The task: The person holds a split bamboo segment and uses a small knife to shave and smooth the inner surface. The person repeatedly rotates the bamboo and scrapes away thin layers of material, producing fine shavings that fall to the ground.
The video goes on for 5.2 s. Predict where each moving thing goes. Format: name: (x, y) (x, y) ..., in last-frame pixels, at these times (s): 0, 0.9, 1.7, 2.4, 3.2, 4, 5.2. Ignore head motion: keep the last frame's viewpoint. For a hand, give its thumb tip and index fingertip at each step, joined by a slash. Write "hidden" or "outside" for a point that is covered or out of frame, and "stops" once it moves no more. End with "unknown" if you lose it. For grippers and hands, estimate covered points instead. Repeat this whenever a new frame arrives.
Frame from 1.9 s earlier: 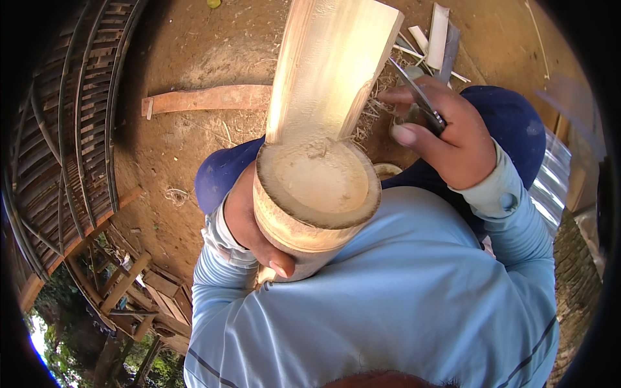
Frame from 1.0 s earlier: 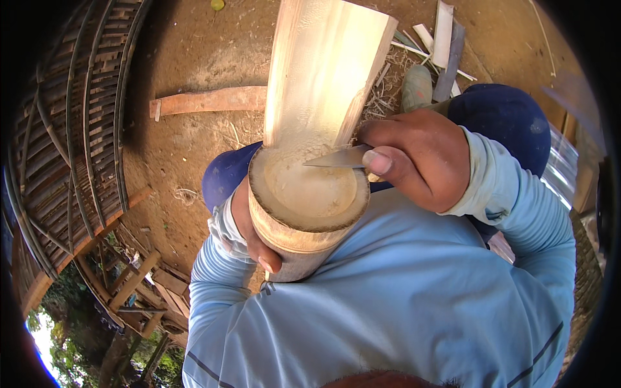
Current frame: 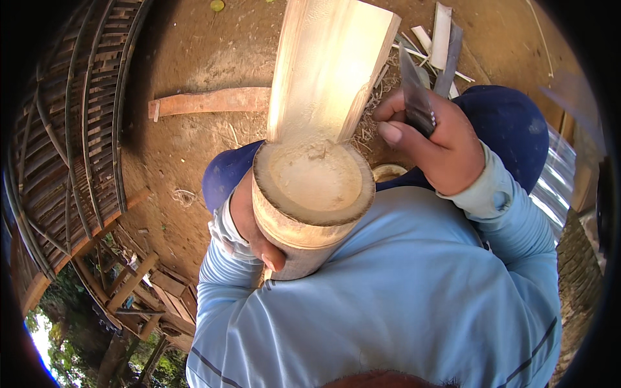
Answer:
split bamboo segment: (312, 179) (324, 186) (319, 191) (321, 188) (317, 187) stops
small knife with black handle: (416, 95) (361, 151) (376, 128) (365, 135) (410, 97) (366, 145) (374, 159)
left hand: (249, 277)/(323, 150) (313, 285)/(338, 149) (303, 304)/(338, 155) (303, 289)/(325, 148) (290, 297)/(326, 157) (309, 281)/(288, 144) (324, 272)/(294, 152)
right hand: (387, 127)/(384, 126) (376, 166)/(402, 163) (397, 134)/(400, 148) (381, 137)/(403, 138) (412, 116)/(397, 127) (396, 168)/(319, 155) (400, 165)/(332, 161)

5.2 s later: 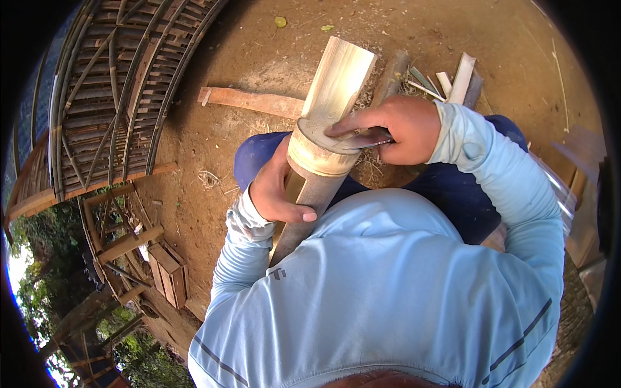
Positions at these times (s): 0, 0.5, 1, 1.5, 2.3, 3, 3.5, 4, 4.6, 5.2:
split bamboo segment: (322, 153) (331, 160) (326, 161) (315, 151) (307, 148) (307, 155) (325, 170) (324, 159) (335, 161) (291, 141)
small knife with black handle: (367, 140) (374, 127) (377, 154) (369, 149) (383, 75) (439, 55) (469, 45) (477, 68) (446, 98) (364, 50)
left hand: (315, 218)/(315, 132) (334, 216)/(308, 129) (339, 207)/(301, 130) (313, 215)/(308, 130) (289, 211)/(308, 135) (288, 220)/(303, 142) (319, 230)/(303, 141) (322, 215)/(301, 134) (346, 204)/(301, 113) (261, 188)/(301, 131)
right hand: (386, 148)/(338, 135) (368, 152)/(361, 167) (367, 204)/(342, 181) (390, 165)/(338, 136) (403, 65)/(347, 45) (410, 70)/(400, 47) (450, 40)/(433, 27) (457, 64)/(456, 51) (422, 107)/(413, 103) (336, 84)/(344, 16)

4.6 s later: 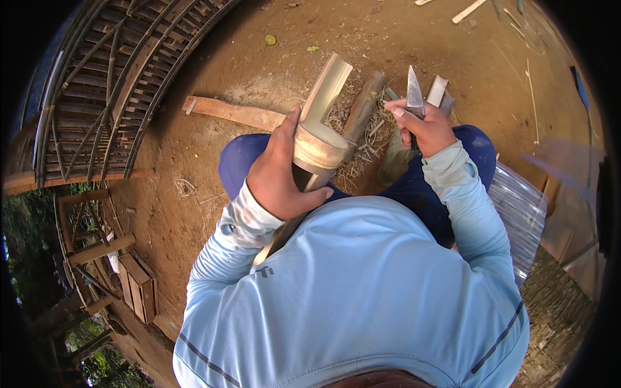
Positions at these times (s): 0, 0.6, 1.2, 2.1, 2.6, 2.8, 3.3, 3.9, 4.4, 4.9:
split bamboo segment: (318, 151) (278, 136) (279, 141) (283, 139) (286, 144) (291, 153) (287, 148) (296, 134) (325, 108) (316, 104)
small knife with black handle: (415, 102) (349, 59) (274, 63) (297, 40) (403, 59) (425, 61) (431, 49) (392, 78) (379, 67) (394, 32)
left hand: (326, 193)/(291, 107) (248, 173)/(286, 130) (263, 179)/(288, 123) (264, 182)/(286, 123) (269, 189)/(287, 126) (280, 199)/(286, 132) (272, 193)/(287, 130) (278, 174)/(303, 119) (315, 139)/(336, 79) (333, 45)/(348, 48)
right hand: (395, 109)/(387, 107) (324, 85)/(336, 30) (292, 108)/(255, 34) (304, 74)/(299, 1) (390, 78)/(389, 58) (407, 77)/(407, 56) (418, 66)/(416, 52) (379, 81)/(365, 85) (340, 79)/(350, 63) (356, 38)/(360, 39)

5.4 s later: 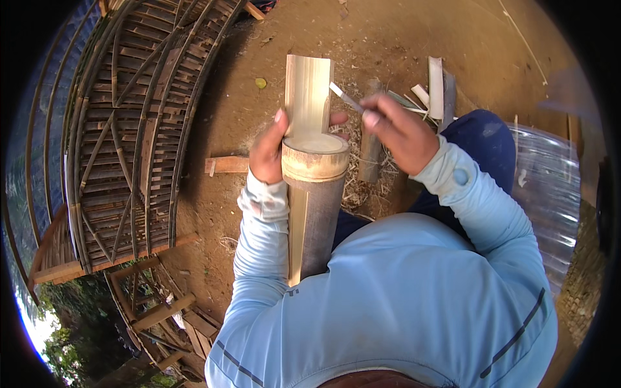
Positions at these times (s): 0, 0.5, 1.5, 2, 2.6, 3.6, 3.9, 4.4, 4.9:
split bamboo segment: (314, 163) (318, 164) (321, 164) (322, 163) (319, 162) (322, 163) (319, 160) (320, 165) (324, 149)
small knife with black handle: (351, 103) (340, 126) (337, 124) (336, 116) (335, 110) (345, 111) (342, 107) (349, 89) (388, 56)
left hand: (272, 105)/(322, 101) (303, 184)/(323, 125) (323, 189)/(315, 121) (324, 191)/(312, 120) (316, 187)/(314, 122) (322, 188)/(316, 122) (318, 184)/(314, 122) (319, 188)/(316, 128) (317, 174)/(322, 115)
right hand: (367, 118)/(364, 108) (354, 133)/(351, 122) (342, 132)/(359, 131) (340, 126)/(358, 119) (342, 122)/(348, 97) (347, 121)/(363, 107) (343, 117)/(364, 102) (365, 78)/(381, 72) (402, 66)/(398, 78)

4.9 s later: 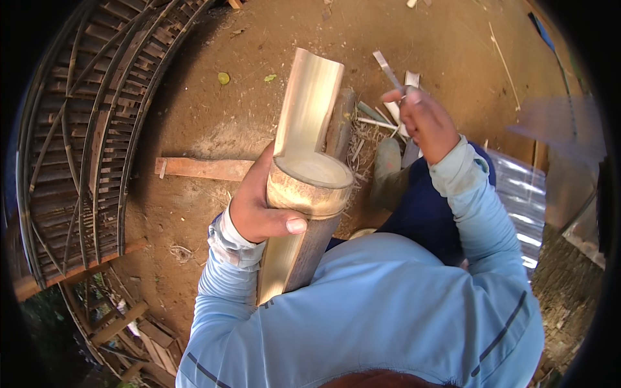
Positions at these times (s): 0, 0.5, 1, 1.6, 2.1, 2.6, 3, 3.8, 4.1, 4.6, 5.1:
split bamboo segment: (310, 186) (308, 184) (308, 189) (308, 189) (309, 187) (308, 191) (294, 185) (284, 180) (301, 192) (316, 203) (302, 184)
small knife with black handle: (392, 78) (329, 141) (331, 143) (334, 146) (335, 127) (333, 150) (338, 140) (402, 67) (403, 75) (380, 95) (343, 142)
left hand: (308, 226)/(306, 137) (308, 227)/(300, 137) (312, 230)/(300, 136) (316, 230)/(302, 136) (321, 231)/(293, 136) (316, 231)/(294, 138) (281, 197)/(288, 127) (279, 117)/(295, 96) (298, 119)/(314, 97) (259, 94)/(334, 107) (316, 128)/(324, 111)
right hand: (409, 94)/(395, 103) (339, 155)/(356, 142) (336, 156)/(357, 145) (339, 159)/(358, 153) (336, 144)/(354, 143) (340, 161)/(353, 155) (330, 158)/(341, 150) (385, 81)/(390, 41) (395, 87)/(381, 47) (381, 84)/(368, 88) (337, 161)/(340, 137)

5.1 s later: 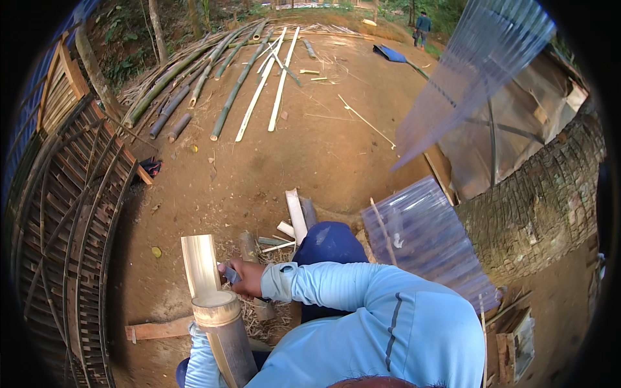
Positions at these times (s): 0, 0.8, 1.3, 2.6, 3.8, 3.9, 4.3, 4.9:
split bamboo segment: (216, 310) (232, 314) (225, 314) (216, 303) stops
small knife with black handle: (231, 275) (247, 278) (247, 270) (235, 283) (235, 278) (235, 277) (234, 279) (234, 272)
left hand: (206, 272)/(212, 260) (177, 268)/(195, 266) (202, 288)/(216, 264) (224, 278)/(193, 225) (224, 273)/(197, 227) stops
right hand: (231, 288)/(229, 272) (237, 257)/(230, 276) (251, 275)/(250, 280) (244, 284)/(254, 290) (243, 276)/(253, 286) (243, 275)/(253, 285) (242, 276)/(254, 284) (240, 271)/(250, 281)

